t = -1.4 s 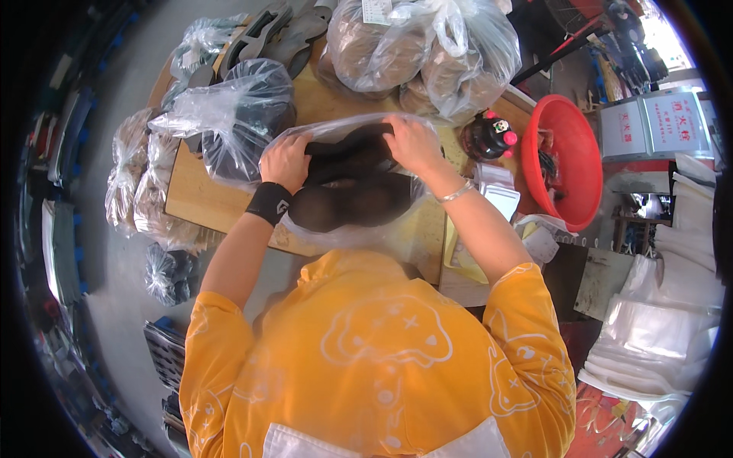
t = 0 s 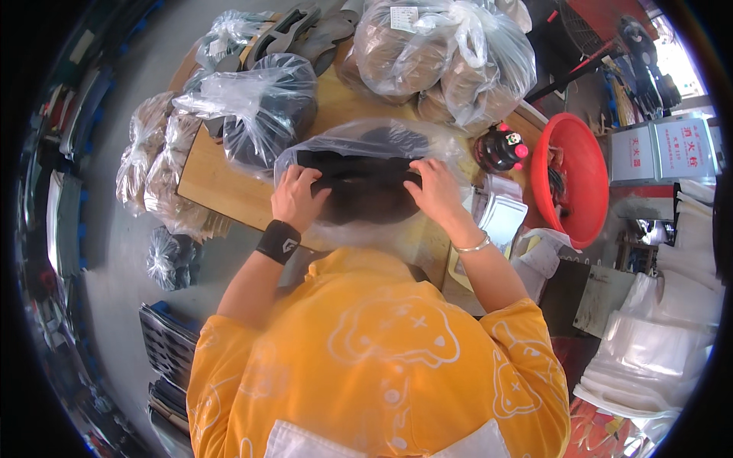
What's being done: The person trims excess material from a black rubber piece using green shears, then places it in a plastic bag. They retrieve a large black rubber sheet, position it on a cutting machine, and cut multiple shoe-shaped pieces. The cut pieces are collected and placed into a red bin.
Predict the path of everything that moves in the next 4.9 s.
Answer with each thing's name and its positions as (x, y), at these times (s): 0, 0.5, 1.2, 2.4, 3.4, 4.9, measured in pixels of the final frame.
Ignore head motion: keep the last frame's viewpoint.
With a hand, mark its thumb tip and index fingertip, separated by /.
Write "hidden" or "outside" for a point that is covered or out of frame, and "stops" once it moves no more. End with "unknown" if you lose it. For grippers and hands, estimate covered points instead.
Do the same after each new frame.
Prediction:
clear plastic bag for black rubber soles: (366, 177) (361, 188) (390, 192) (371, 175) (361, 177) (364, 186)
clear plastic bag of black rubber pieces: (263, 111) (263, 111) (263, 111) (263, 111) (277, 113) (286, 163)
left hand: (324, 188)/(318, 174) (283, 253)/(286, 223) (223, 99)/(231, 94) (383, 191)/(387, 157) (286, 83)/(286, 78) (345, 181)/(356, 171)
right hand: (410, 182)/(413, 165) (452, 224)/(454, 218) (578, 136)/(581, 130) (366, 189)/(369, 154) (390, 182)/(385, 171) (379, 169)/(367, 151)

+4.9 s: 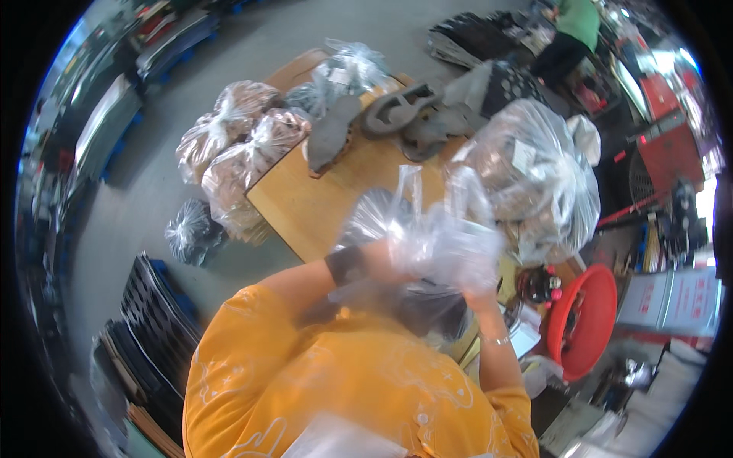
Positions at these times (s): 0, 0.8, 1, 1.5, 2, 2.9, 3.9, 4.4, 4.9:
clear plastic bag for black rubber soles: (435, 286) (435, 287) (441, 300) (430, 295) (443, 279) (443, 299) (454, 282) (433, 295) (431, 298)
clear plastic bag of black rubber pieces: (376, 235) (367, 240) (372, 238) (387, 244) (379, 248) (366, 254) (394, 249) (385, 239) (385, 246)
left hand: (420, 275)/(432, 270) (415, 282)/(427, 265) (425, 275)/(433, 253) (437, 250)/(428, 274) (416, 285)/(436, 257) (430, 281)/(437, 260) (426, 280)/(434, 241) (435, 256)/(426, 241) (418, 252)/(422, 250)
right hand: (452, 277)/(450, 260) (407, 256)/(400, 220) (402, 280)/(395, 223) (453, 286)/(460, 275) (444, 280)/(435, 261) (466, 264)/(464, 257) (420, 299)/(425, 285) (424, 262)/(431, 243) (435, 275)/(443, 275)

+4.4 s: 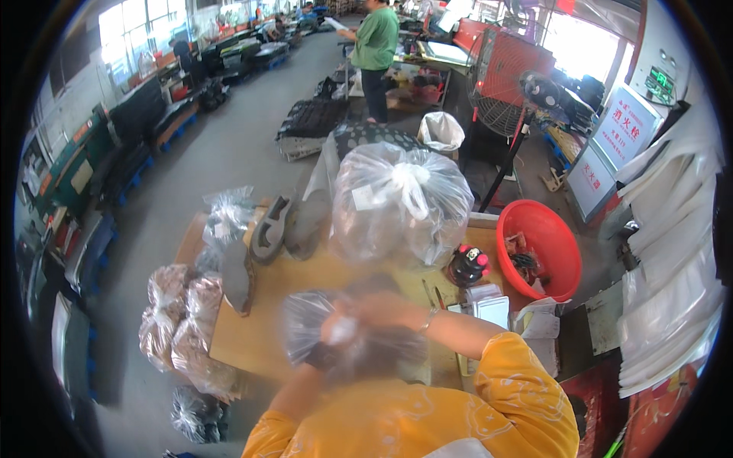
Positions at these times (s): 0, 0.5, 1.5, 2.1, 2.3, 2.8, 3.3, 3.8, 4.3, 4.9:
clear plastic bag for black rubber soles: (384, 340) (380, 341) (375, 325) (390, 329) (387, 327) (387, 329) (387, 328) (395, 325) (387, 301) (386, 299)
left hand: (359, 313)/(348, 308) (345, 319)/(351, 316) (335, 324)/(339, 313) (340, 322)/(335, 314) (342, 318)/(337, 312) (354, 317)/(341, 312) (354, 324)/(345, 320) (367, 357)/(363, 346) (366, 324)/(365, 304) (370, 330)/(363, 324)
right hand: (357, 323)/(352, 307) (361, 325)/(369, 321) (350, 339)/(350, 329) (348, 308)/(338, 307) (355, 309)/(346, 313) (350, 305)/(344, 308) (348, 303)/(346, 307) (359, 310)/(355, 312) (372, 295)/(363, 284) (323, 319)/(313, 307)

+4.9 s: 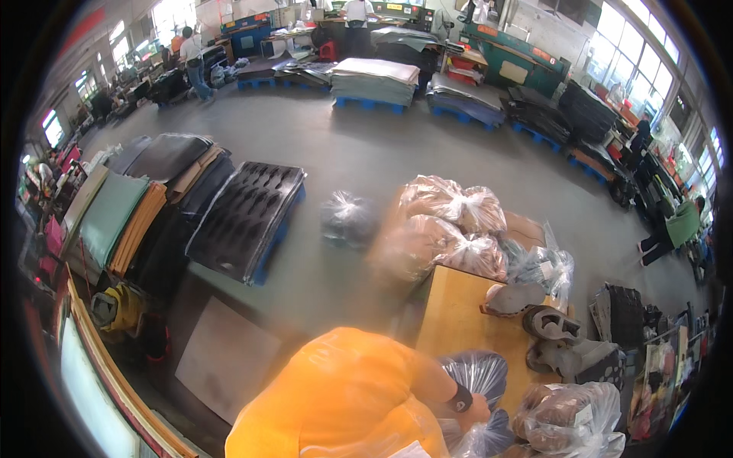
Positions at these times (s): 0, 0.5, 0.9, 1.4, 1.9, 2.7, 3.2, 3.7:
clear plastic bag for black rubber soles: (483, 440) (479, 365) (354, 224) (346, 198) (370, 211) stops
clear plastic bag of black rubber pieces: (475, 378) (422, 301) (306, 198) (312, 187) (343, 198) (339, 197) (338, 203) (338, 203)
left hand: (462, 429)/(468, 422) (444, 356)/(446, 345) (329, 219)/(332, 207) (320, 194)/(326, 193) (348, 205)/(352, 202) (342, 203)/(350, 199) (307, 236)/(302, 222) (266, 299)/(262, 301)
right hand: (492, 398)/(501, 386) (436, 340)/(443, 331) (433, 263)/(446, 260) (404, 253)/(430, 244) (402, 261)/(431, 246) unknown

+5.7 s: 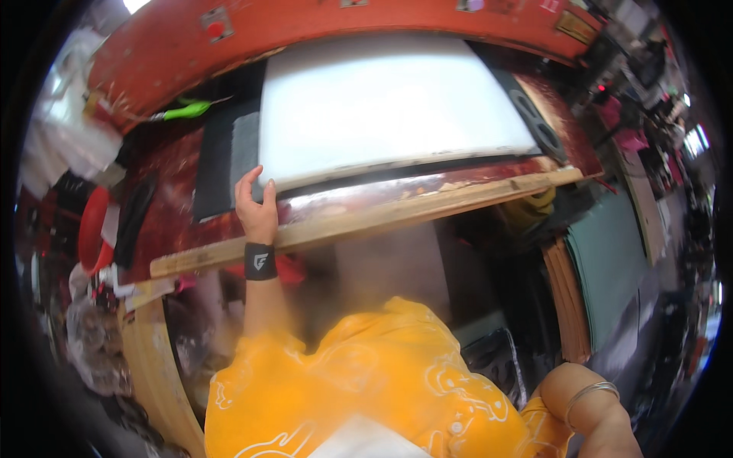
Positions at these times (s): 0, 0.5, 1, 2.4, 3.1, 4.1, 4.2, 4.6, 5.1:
left hand: (269, 184)/(261, 171) (264, 203)/(258, 196) (266, 204)/(261, 199) (328, 186)/(316, 182) (515, 243)/(510, 241) (520, 426)/(529, 415) (514, 429)/(523, 418) (546, 413)/(542, 399) (471, 411)/(471, 404)

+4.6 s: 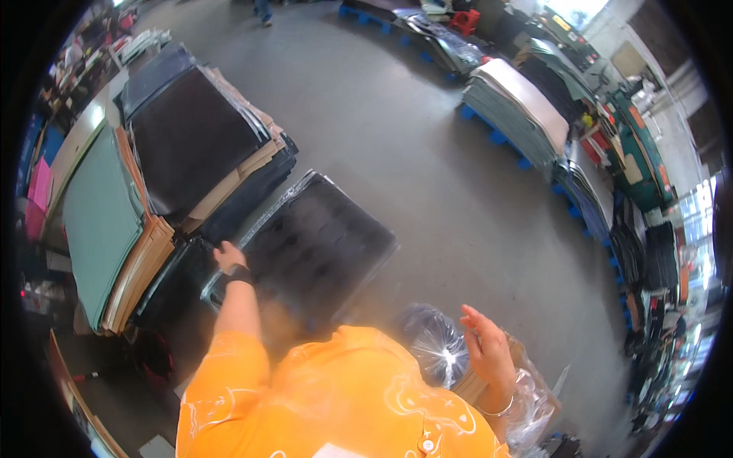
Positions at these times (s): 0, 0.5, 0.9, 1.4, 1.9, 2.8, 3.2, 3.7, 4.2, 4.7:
left hand: (223, 242)/(216, 252) (283, 309)/(277, 312) (271, 238)/(269, 244) (230, 78)/(228, 87) (204, 66)/(202, 72) (170, 93)/(167, 95) (171, 89)/(169, 92) (175, 73)/(177, 76) (175, 75)/(176, 76) (240, 79)/(239, 89)
right hand: (468, 336)/(465, 313) (498, 166)/(488, 157) (446, 72)/(434, 67) (348, 15)/(339, 15) (265, 11)/(258, 14) (194, 76)/(197, 74) (193, 70)/(197, 70) (194, 58)/(186, 62) (199, 61)/(188, 65) (200, 71)/(197, 73)

